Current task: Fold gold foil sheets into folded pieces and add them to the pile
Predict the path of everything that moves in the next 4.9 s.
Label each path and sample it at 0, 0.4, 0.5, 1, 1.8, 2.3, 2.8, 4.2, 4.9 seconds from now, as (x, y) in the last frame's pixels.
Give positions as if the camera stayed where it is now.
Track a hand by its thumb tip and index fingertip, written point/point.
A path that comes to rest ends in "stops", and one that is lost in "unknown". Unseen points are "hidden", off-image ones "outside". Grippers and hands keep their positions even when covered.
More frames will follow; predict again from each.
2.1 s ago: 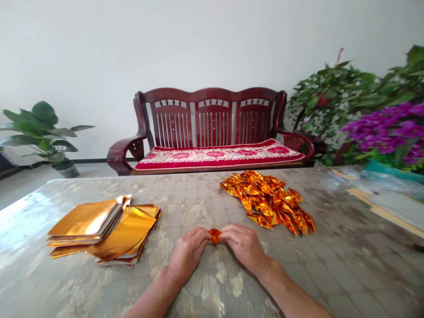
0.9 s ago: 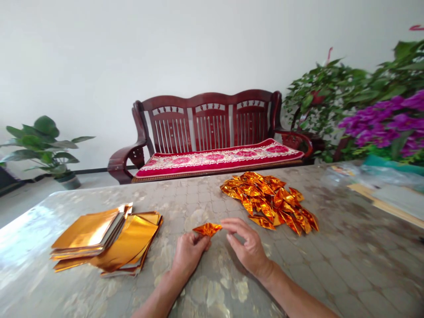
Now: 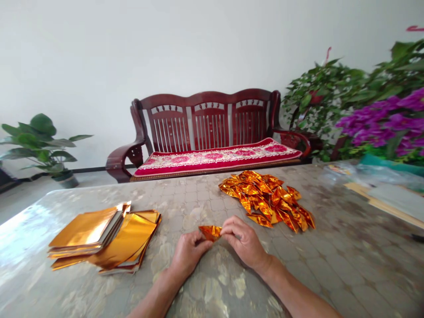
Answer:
folded gold foil piece: (211, 232) (214, 230) (215, 231) (215, 237) (214, 241) (215, 239) (215, 239) (215, 242) (214, 238)
left hand: (210, 241)/(209, 248) (198, 231)/(203, 221) (202, 233)/(210, 226) (209, 240)/(213, 242) (212, 244)/(214, 248) (212, 243)/(215, 248) (211, 241)/(214, 247) (210, 245)/(214, 254) (211, 242)/(213, 243)
right hand: (223, 232)/(220, 236) (225, 232)/(221, 234) (226, 232)/(221, 233) (227, 234)/(219, 238) (221, 243)/(216, 246) (221, 241)/(215, 244) (222, 241)/(216, 244) (222, 240)/(214, 247) (223, 237)/(213, 242)

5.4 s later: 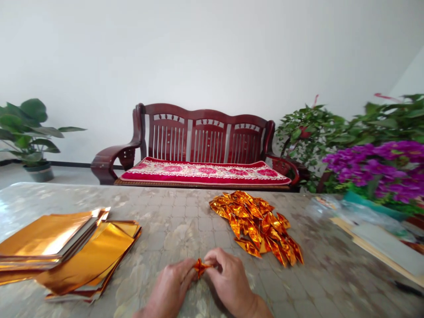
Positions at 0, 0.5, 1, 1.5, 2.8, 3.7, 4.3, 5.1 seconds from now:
folded gold foil piece: (199, 268) (198, 264) (198, 265) (197, 268) (199, 258) (194, 261) (196, 260) (198, 262)
left hand: (195, 268)/(195, 283) (190, 263)/(191, 273) (190, 264)/(192, 275) (190, 270)/(191, 281) (188, 259)/(195, 259) (185, 258)/(192, 264) (189, 250)/(186, 271) (191, 254)/(190, 272)
right hand: (211, 267)/(205, 264) (207, 266)/(204, 270) (204, 266)/(199, 271) (204, 266)/(197, 272) (214, 262)/(206, 247) (204, 265)/(198, 270) (208, 259)/(203, 264) (208, 255)/(206, 254)

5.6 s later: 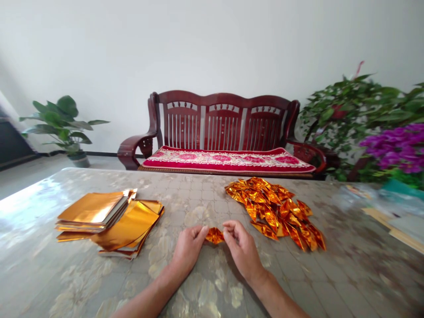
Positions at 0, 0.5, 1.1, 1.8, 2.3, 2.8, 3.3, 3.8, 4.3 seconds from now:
left hand: (208, 225)/(208, 243) (201, 217)/(211, 228) (205, 229)/(207, 215) (206, 231)/(212, 232) (206, 234)/(212, 237) (207, 235)/(211, 238) (205, 237)/(209, 240) (206, 232)/(213, 235) (201, 236)/(207, 242)
right hand: (226, 231)/(223, 226) (228, 229)/(224, 227) (229, 231)/(224, 230) (231, 238)/(221, 236) (230, 239)/(218, 237) (227, 240)/(219, 240) (229, 240)/(220, 243) (228, 241)/(220, 238) (229, 237)/(223, 242)

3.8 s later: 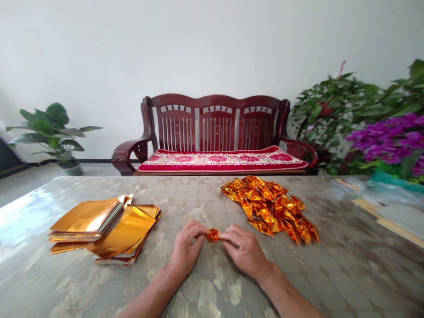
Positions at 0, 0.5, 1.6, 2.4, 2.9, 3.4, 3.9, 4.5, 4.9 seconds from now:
folded gold foil piece: (213, 235) (213, 235) (218, 220) (265, 211) (260, 213) (257, 216) hidden hidden hidden
left hand: (203, 234)/(210, 236) (198, 237)/(204, 243) (201, 234)/(203, 233) (198, 232)/(202, 236) (199, 234)/(203, 239) (199, 235)/(203, 239) (194, 231)/(200, 232) (149, 221)/(150, 213) (136, 229)/(136, 227)
right hand: (224, 240)/(217, 238) (225, 237)/(220, 241) (235, 227)/(226, 227) (271, 206)/(266, 202) (265, 207)/(259, 203) (262, 209)/(257, 201) (238, 227)/(225, 226) (226, 240)/(218, 245) (228, 238)/(217, 243)

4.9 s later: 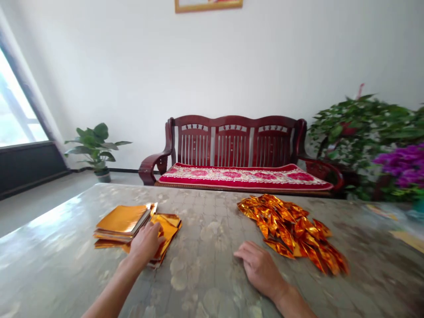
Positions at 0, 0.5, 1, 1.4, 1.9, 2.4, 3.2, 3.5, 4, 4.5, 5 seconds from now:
gold foil sheet with white back: (156, 236) (156, 234) (156, 235) (156, 234) (156, 229) (215, 249) (236, 233) (232, 239) (230, 238) (230, 239) (228, 236)
left hand: (161, 235)/(160, 234) (163, 235)/(160, 236) (151, 246)/(157, 245) (154, 243)/(154, 242) (163, 239)/(162, 247) (215, 283)/(226, 265) (222, 245)/(229, 245) (214, 261)/(223, 253) (220, 257)/(219, 267) (217, 256)/(214, 262) (216, 254)/(212, 262)
right hand: (247, 255)/(235, 259) (247, 255)/(234, 258) (246, 255)/(234, 257) (246, 254)/(234, 257) (245, 253)/(233, 256) (238, 256)/(227, 248) (250, 251)/(242, 248) (239, 253)/(236, 260) (241, 258)/(242, 266) (242, 258)/(246, 265) (240, 255)/(246, 262)

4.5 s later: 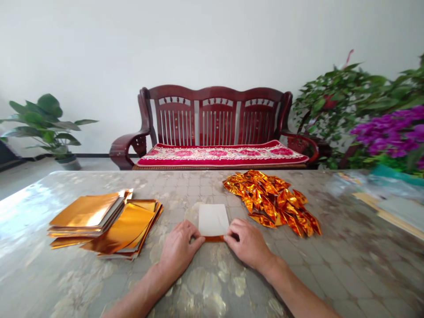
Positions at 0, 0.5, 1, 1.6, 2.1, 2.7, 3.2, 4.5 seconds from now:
left hand: (202, 236)/(198, 242) (201, 234)/(196, 243) (199, 236)/(196, 244) (199, 236)/(194, 244) (200, 236)/(194, 243) (199, 236)/(197, 233) (209, 251)/(217, 243) (196, 252)/(203, 244)
right hand: (227, 235)/(231, 241) (225, 232)/(231, 238) (226, 236)/(233, 239) (228, 236)/(232, 239) (228, 235)/(232, 240) (227, 236)/(232, 239) (229, 236)/(228, 231) (231, 237)/(226, 242)

